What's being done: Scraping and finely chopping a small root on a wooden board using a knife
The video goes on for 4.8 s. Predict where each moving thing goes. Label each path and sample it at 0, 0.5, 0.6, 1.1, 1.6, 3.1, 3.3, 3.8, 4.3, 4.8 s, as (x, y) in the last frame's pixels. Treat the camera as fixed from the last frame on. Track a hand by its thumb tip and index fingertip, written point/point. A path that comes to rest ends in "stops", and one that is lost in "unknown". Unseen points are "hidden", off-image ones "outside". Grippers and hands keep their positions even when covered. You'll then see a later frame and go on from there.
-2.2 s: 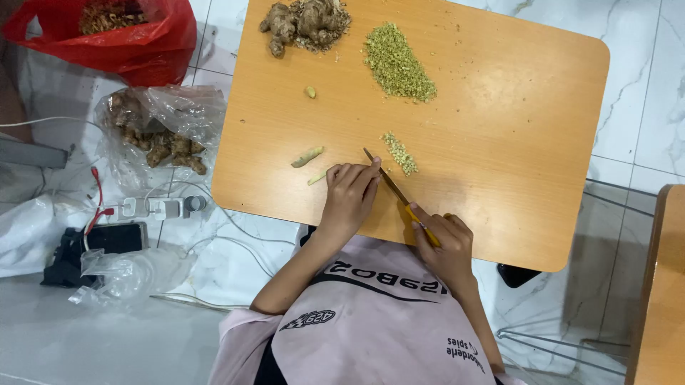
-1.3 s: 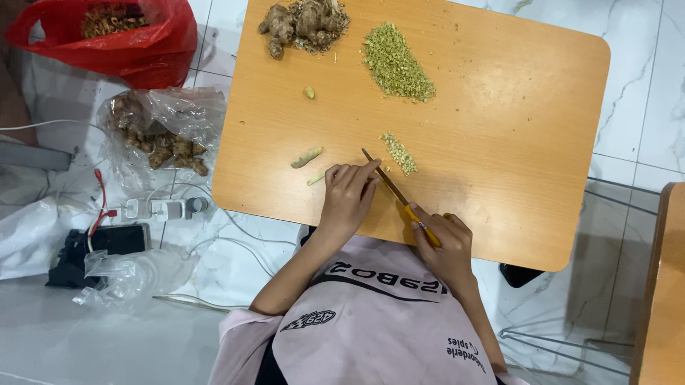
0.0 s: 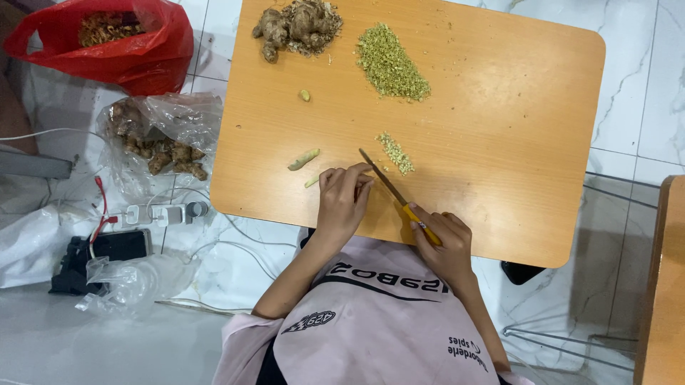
yellow-handled knife: (399, 197) (401, 197) (401, 197) (396, 202) (403, 197) (410, 195) (411, 196) (423, 197) (431, 190) (414, 185)
thin peeled ginger strip: (312, 181) (312, 181) (312, 181) (312, 181) (312, 181) (327, 175) (340, 180) (358, 193) (376, 194) (376, 196)
left hand: (370, 182)/(371, 167) (373, 181)/(374, 172) (372, 181)/(373, 172) (373, 181)/(370, 177) (378, 181)/(381, 178) (324, 177)/(326, 174) (338, 182)/(342, 172) (357, 200)/(354, 190) (369, 185)/(381, 174) (375, 174)/(385, 138)
right hand: (415, 220)/(409, 206) (417, 218)/(410, 203) (417, 219)/(410, 203) (413, 221)/(405, 209) (419, 222)/(414, 206) (424, 222)/(423, 206) (429, 221)/(425, 205) (438, 221)/(436, 207) (444, 214)/(443, 198) (428, 205)/(423, 190)

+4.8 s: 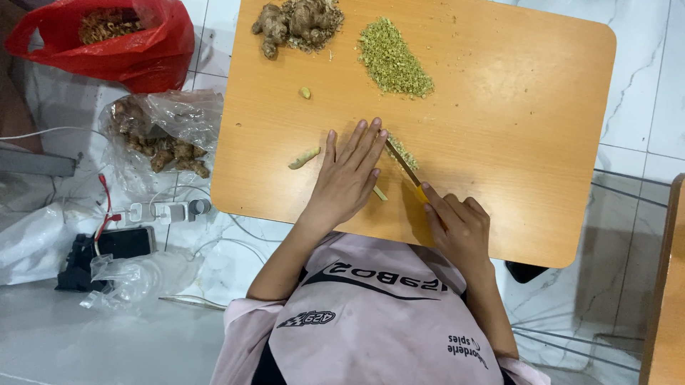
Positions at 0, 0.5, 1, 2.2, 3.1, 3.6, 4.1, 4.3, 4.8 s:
yellow-handled knife: (414, 180) (407, 179) (409, 174) (409, 170) (407, 168) (408, 166) stops
right hand: (428, 201)/(423, 186) (420, 199)/(412, 183) (424, 196)/(415, 178) (423, 192)/(417, 177) (420, 188)/(416, 173) (421, 186)/(417, 174) stops

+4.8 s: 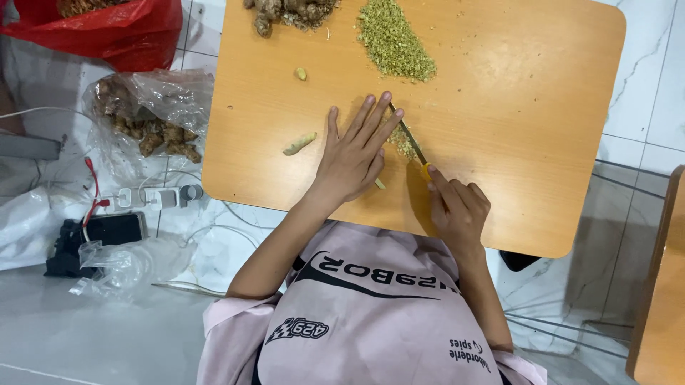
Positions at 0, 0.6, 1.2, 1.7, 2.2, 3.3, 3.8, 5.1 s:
yellow-handled knife: (421, 156) (422, 154) (423, 156) (425, 154) (432, 160) (431, 160) (433, 164) (444, 149)
left hand: (379, 150)/(400, 112) (382, 150)/(402, 111) (386, 147)/(403, 110) (391, 143)/(410, 106) (393, 147)/(415, 110) (378, 144)/(403, 106) (368, 135)/(376, 95) (361, 129)/(391, 107)
right hand: (434, 179)/(430, 164) (436, 176)/(431, 164) (436, 176)/(430, 167) (435, 175)/(432, 169) (443, 182)/(439, 175) (442, 187)/(441, 185) (443, 189)/(442, 186) (460, 173)/(458, 154)

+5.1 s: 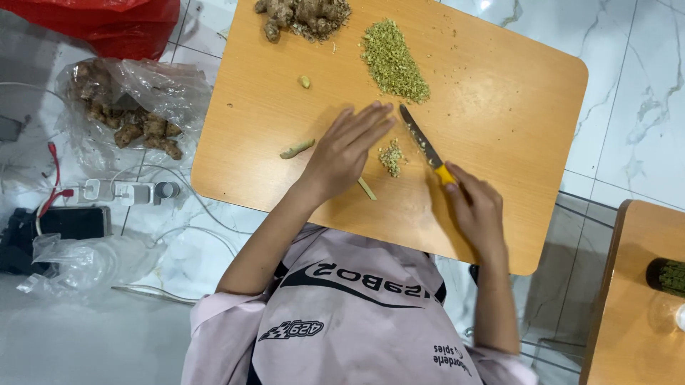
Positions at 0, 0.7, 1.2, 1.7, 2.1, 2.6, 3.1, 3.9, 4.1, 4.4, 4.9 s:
yellow-handled knife: (436, 161) (423, 165) (422, 156) (424, 151) (421, 151) (427, 157) (433, 164) (438, 167) (440, 168) (438, 171) (432, 164)
left hand: (365, 137)/(396, 118) (358, 143)/(378, 132) (374, 150)/(368, 154) (374, 144)/(369, 147) (375, 145)/(369, 149) (380, 149)/(374, 153) (383, 157)/(378, 162) (395, 166)/(386, 168) (396, 168)/(388, 171) (389, 177)/(384, 179) (387, 161)/(380, 163)
right hand: (449, 184)/(448, 167) (442, 176)/(435, 165) (443, 158)/(439, 151) (442, 154)/(441, 147) (437, 152)/(437, 149) (443, 158)/(443, 155) (451, 165)/(449, 160) (455, 169)/(455, 165) (458, 169)/(459, 164) (453, 173)/(455, 169) (449, 165)/(450, 163)

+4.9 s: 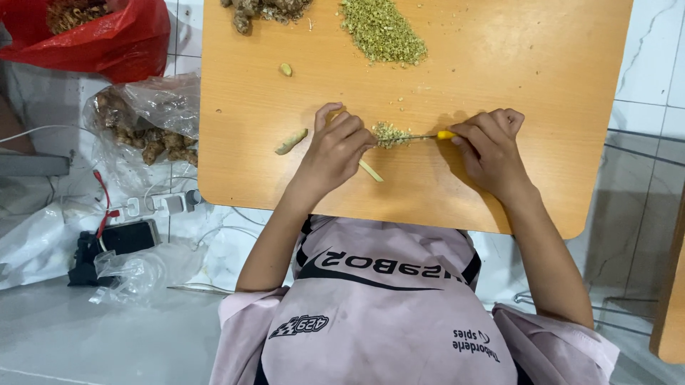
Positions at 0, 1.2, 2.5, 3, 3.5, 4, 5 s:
yellow-handled knife: (428, 136) (430, 128) (423, 130) stops
left hand: (375, 141)/(368, 145) (374, 133)/(373, 133) (366, 126)/(361, 130) (365, 129)/(360, 133) (362, 120)/(363, 129) stops
right hand: (450, 134)/(450, 131) (451, 129)/(452, 120) (443, 130)/(444, 123) (443, 132)/(443, 124) (443, 122)/(444, 118) (441, 118)/(445, 114) (443, 124)/(446, 122)

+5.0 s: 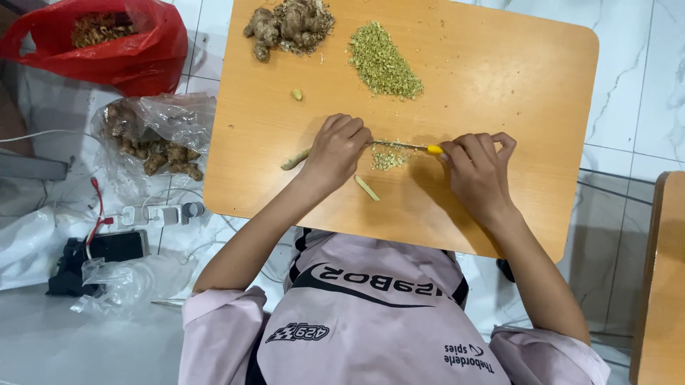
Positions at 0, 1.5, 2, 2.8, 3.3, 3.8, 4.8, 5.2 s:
yellow-handled knife: (422, 148) (419, 161) (422, 153) (422, 143) (449, 147) (445, 149) (429, 179) (414, 174)
thin peeled ginger strip: (366, 187) (366, 187) (366, 187) (366, 187) (366, 191) (362, 194) (359, 186) (394, 191)
left hand: (366, 141)/(367, 143) (369, 146)/(364, 149) (370, 146)/(368, 149) (370, 149)/(365, 149) (356, 197)/(358, 186) (352, 196)/(356, 187) (344, 188)/(345, 186) (376, 195)/(378, 194)
right hand: (440, 147)/(443, 146) (435, 163)/(438, 163) (437, 151)/(441, 149) (436, 138)/(440, 138) (468, 158)/(469, 161) (463, 162)/(464, 165) (448, 200)/(448, 198) (430, 196)/(427, 190)

